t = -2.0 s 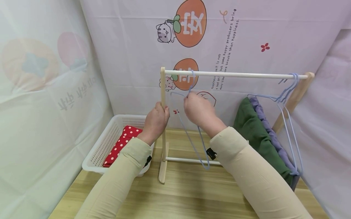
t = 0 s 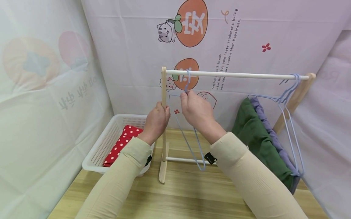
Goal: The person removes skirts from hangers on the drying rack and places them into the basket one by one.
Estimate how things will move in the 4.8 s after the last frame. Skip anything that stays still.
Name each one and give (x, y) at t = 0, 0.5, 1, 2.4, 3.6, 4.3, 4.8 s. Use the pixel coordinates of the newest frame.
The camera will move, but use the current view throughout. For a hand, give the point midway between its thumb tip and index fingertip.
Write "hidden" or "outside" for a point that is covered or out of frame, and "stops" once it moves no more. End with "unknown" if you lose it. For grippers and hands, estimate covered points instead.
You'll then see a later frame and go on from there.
light blue wire hanger: (281, 119) (281, 119) (281, 119) (281, 119) (281, 119) (280, 108) (280, 108)
green skirt: (259, 141) (259, 141) (259, 141) (259, 141) (259, 141) (264, 157) (263, 158)
right hand: (187, 96) (188, 95) (191, 97) (215, 98) (264, 102) (286, 110) (288, 110)

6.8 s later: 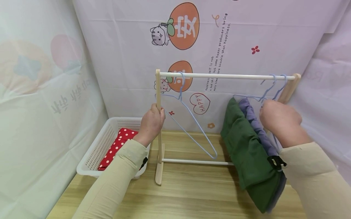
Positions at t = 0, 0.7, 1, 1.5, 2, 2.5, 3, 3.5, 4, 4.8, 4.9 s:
light blue wire hanger: (261, 113) (254, 115) (252, 116) (247, 117) (242, 117) (237, 117) (231, 118) (226, 118) (221, 119) (215, 119) (213, 119)
green skirt: (248, 153) (242, 150) (239, 148) (233, 146) (230, 146) (225, 146) (220, 148) (216, 148) (213, 149) (207, 149) (206, 149)
right hand: (269, 114) (258, 105) (255, 105) (248, 106) (243, 104) (239, 104) (233, 104) (225, 104) (220, 104) (211, 102) (210, 102)

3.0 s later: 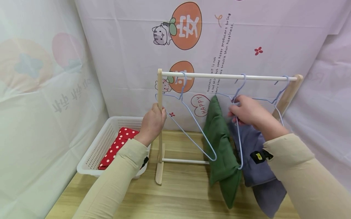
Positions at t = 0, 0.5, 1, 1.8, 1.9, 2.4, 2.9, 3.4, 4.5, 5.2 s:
light blue wire hanger: (233, 120) (227, 120) (222, 120) (215, 120) (214, 120) (211, 120) stops
green skirt: (220, 150) (217, 151) (213, 151) (207, 151) (206, 151) (203, 151) stops
right hand: (235, 105) (227, 105) (221, 105) (212, 103) (211, 103) (207, 104) stops

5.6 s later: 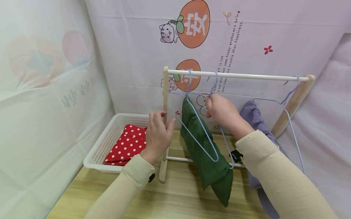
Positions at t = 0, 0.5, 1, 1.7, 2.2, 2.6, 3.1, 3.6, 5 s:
green skirt: (206, 150) (206, 150) (206, 150) (205, 150) (205, 150) (205, 150) (203, 151) (201, 151) (198, 152)
left hand: (173, 116) (181, 128) (187, 139) (190, 146) (193, 150) (193, 151) (189, 147) (182, 144) (179, 145)

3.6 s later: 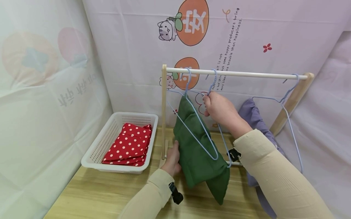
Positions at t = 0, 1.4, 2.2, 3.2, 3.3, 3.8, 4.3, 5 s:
light blue wire hanger: (212, 119) (212, 119) (214, 119) (218, 118) (218, 118) (221, 119) (224, 119) (225, 119)
left hand: (181, 143) (177, 144) (176, 146) (175, 148) (175, 148) (174, 149) (171, 149) (169, 151)
right hand: (209, 101) (209, 101) (211, 101) (216, 99) (217, 99) (218, 99) (221, 99) (223, 99)

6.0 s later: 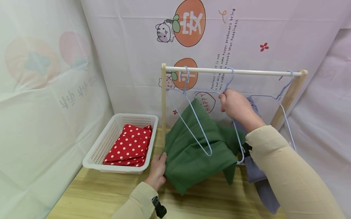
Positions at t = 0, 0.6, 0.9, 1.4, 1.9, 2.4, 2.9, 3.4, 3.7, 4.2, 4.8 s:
light blue wire hanger: (227, 117) (229, 117) (231, 117) (231, 118) (230, 117) (228, 117) (225, 117) (222, 117) stops
green skirt: (200, 148) (202, 148) (202, 148) (201, 148) (196, 147) (191, 146) (187, 146) (184, 146) (182, 147) (179, 148) (176, 148)
left hand: (168, 152) (167, 153) (167, 152) (164, 150) (157, 147) (151, 146) (146, 146) (140, 147) (137, 147) (131, 147) (124, 146)
right hand: (224, 97) (226, 98) (227, 98) (228, 98) (227, 98) (225, 97) (223, 97) (220, 98) (220, 98) stops

